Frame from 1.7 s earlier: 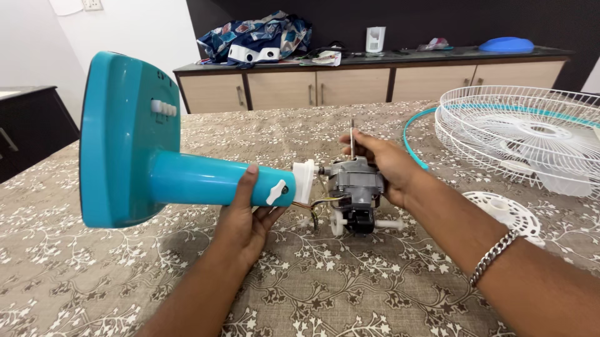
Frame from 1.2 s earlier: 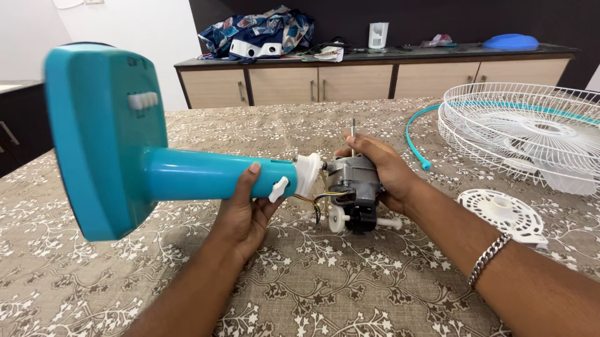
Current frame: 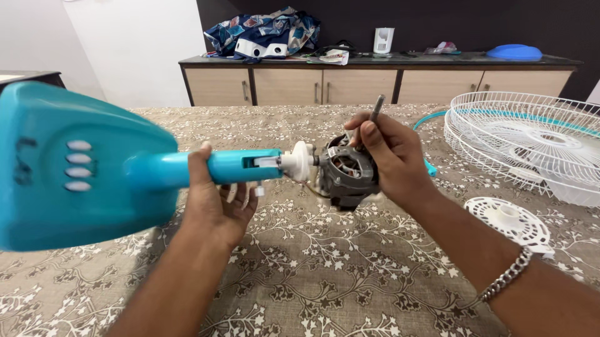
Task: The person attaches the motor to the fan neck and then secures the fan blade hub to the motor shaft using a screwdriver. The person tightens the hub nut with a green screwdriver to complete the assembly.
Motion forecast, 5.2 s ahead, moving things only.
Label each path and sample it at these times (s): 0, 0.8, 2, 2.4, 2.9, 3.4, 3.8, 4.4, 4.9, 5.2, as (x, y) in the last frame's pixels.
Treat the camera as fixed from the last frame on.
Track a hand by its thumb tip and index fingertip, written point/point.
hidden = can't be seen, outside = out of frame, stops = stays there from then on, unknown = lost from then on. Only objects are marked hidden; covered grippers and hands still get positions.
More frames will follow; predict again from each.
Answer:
turquoise fan stand with motor: (159, 170) (166, 173) (175, 150) (199, 171) (191, 192) (186, 181) (182, 186) (178, 185) (184, 174) (186, 175)
left hand: (204, 145)/(225, 167) (222, 155)/(231, 154) (252, 164)/(237, 151) (258, 168)/(249, 168) (246, 175)/(247, 177) (241, 172)/(245, 177) (237, 175)/(242, 179) (232, 178)/(241, 177) (238, 179)/(246, 179) (233, 173)/(243, 181)
right hand: (367, 128)/(348, 132) (346, 146)/(340, 153) (373, 121)/(364, 136) (368, 145)/(357, 158) (363, 152)/(352, 157) (356, 179)/(344, 168) (352, 188)/(351, 172) stops

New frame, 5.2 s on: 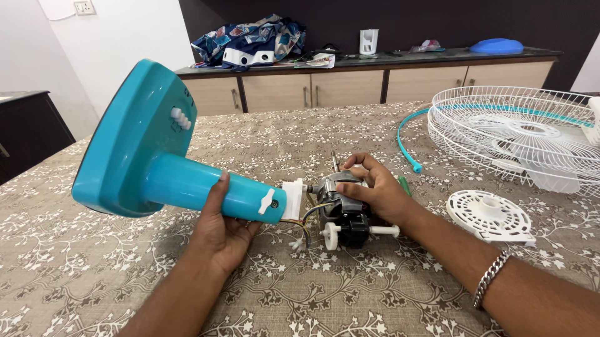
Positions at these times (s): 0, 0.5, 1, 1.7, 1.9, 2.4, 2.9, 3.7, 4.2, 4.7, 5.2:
turquoise fan stand with motor: (178, 182) (172, 185) (174, 190) (178, 189) (177, 188) (181, 185) (179, 185) (177, 187) (175, 184) (174, 194) (170, 193)
left hand: (224, 178)/(236, 186) (232, 178)/(243, 181) (234, 180)/(246, 182) (241, 183)/(251, 190) (241, 183)/(252, 189) (247, 185)/(255, 190) (246, 185)/(254, 190) (246, 183)/(255, 188) (257, 184)/(263, 186) (248, 181)/(255, 188) (251, 185)/(258, 190)
right hand: (341, 188)/(345, 169) (339, 189)/(355, 170) (339, 191)/(356, 173) (339, 183)/(348, 175) (339, 183)/(340, 171) (341, 179)/(342, 170) (340, 180)/(341, 171) (343, 175)/(354, 158) (344, 166)/(336, 173) (327, 165)/(327, 138) (335, 158)/(335, 135)

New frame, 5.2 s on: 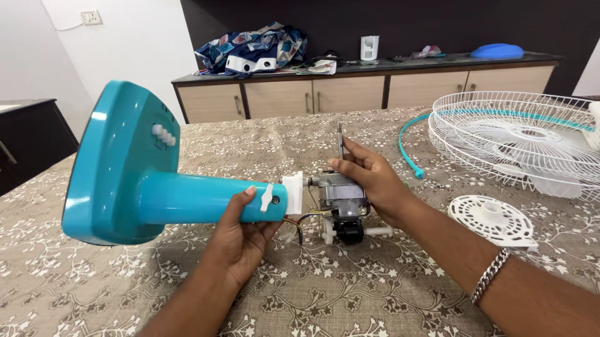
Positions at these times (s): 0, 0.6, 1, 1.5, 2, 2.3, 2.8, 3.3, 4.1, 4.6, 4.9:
turquoise fan stand with motor: (172, 198) (175, 202) (171, 204) (169, 199) (168, 197) (169, 197) (169, 198) (175, 200) (185, 190) (183, 190) (189, 188)
left hand: (251, 190)/(259, 195) (252, 192)/(256, 197) (246, 193)/(254, 191) (251, 193)/(261, 182) (251, 194)/(261, 181) (252, 194)/(262, 181) (251, 193)/(261, 183) (252, 190)/(256, 192) (260, 195)/(254, 196) (265, 190)/(238, 193) (243, 180)/(244, 200)
right hand: (335, 163)/(335, 141) (339, 182)/(336, 165) (332, 196)/(339, 163) (351, 165)/(335, 162) (352, 165)/(336, 162) (366, 158)/(342, 163) (354, 163)/(342, 158) (340, 180)/(344, 153) (345, 165)/(342, 167) (362, 159)/(358, 181) (343, 155)/(341, 179)

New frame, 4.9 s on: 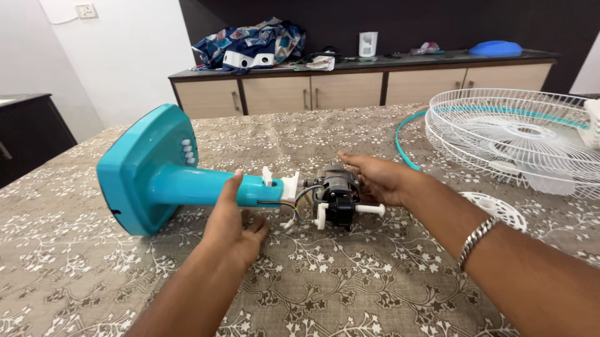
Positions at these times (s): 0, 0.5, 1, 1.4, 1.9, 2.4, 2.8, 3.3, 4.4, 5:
turquoise fan stand with motor: (183, 185) (187, 185) (146, 193) (155, 175) (135, 184) (144, 200) (140, 200) (137, 201) (146, 196) (144, 199)
round white slotted motor cover: (492, 212) (492, 212) (492, 212) (492, 212) (492, 212) (492, 212) (492, 212) (480, 213) (319, 156) (307, 181)
left hand: (238, 178)/(240, 198) (235, 179)/(240, 183) (173, 166)/(206, 172) (179, 161)/(213, 167) (232, 178)/(211, 187) (317, 210)/(300, 152) (322, 217)/(300, 157) (320, 214)/(297, 157) (322, 210)/(271, 147) (321, 205)/(267, 148)
right hand: (339, 154)/(337, 178) (332, 152)/(325, 160) (311, 141)/(309, 134) (314, 173)/(313, 162) (319, 172)/(314, 159) (315, 178)/(314, 168) (337, 186)/(343, 150) (458, 224)/(481, 182) (310, 162)/(339, 151) (308, 175)/(319, 127)

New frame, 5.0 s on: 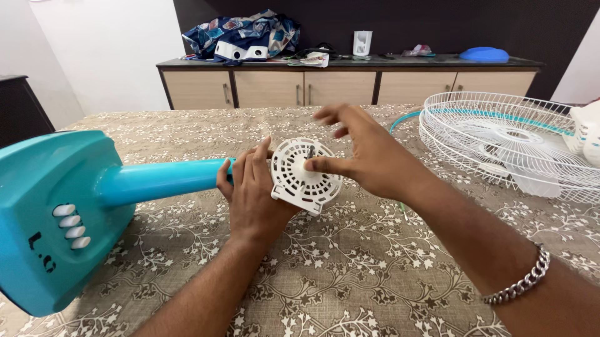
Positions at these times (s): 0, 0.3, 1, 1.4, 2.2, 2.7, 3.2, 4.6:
round white slotted motor cover: (307, 172) (310, 178) (331, 175) (324, 183) (317, 181) (320, 181) (322, 181) (326, 181)
left hand: (315, 199)/(263, 139) (309, 207)/(277, 150) (346, 210)/(301, 136) (310, 202)/(315, 144) (307, 213)/(314, 150) (317, 182)/(317, 150) (324, 184)/(321, 154) (328, 175)/(318, 157)
right hand: (305, 168)/(317, 119) (304, 168)/(301, 157) (325, 155)/(315, 142) (325, 155)/(318, 145) (324, 157)/(317, 147) (326, 158)/(318, 150) stops

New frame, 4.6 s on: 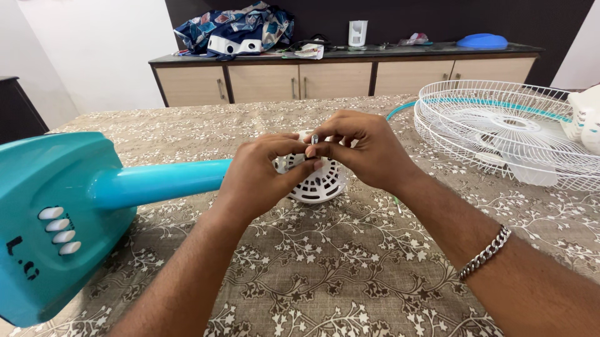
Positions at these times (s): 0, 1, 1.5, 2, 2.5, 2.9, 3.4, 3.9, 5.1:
right hand: (313, 152)/(311, 144) (314, 151)/(308, 142) (323, 134)/(315, 129) (404, 133)/(406, 130) (434, 190)/(436, 183) (434, 190)/(444, 195) (426, 184)/(428, 184) (402, 191)/(405, 184) (413, 183)/(409, 182)

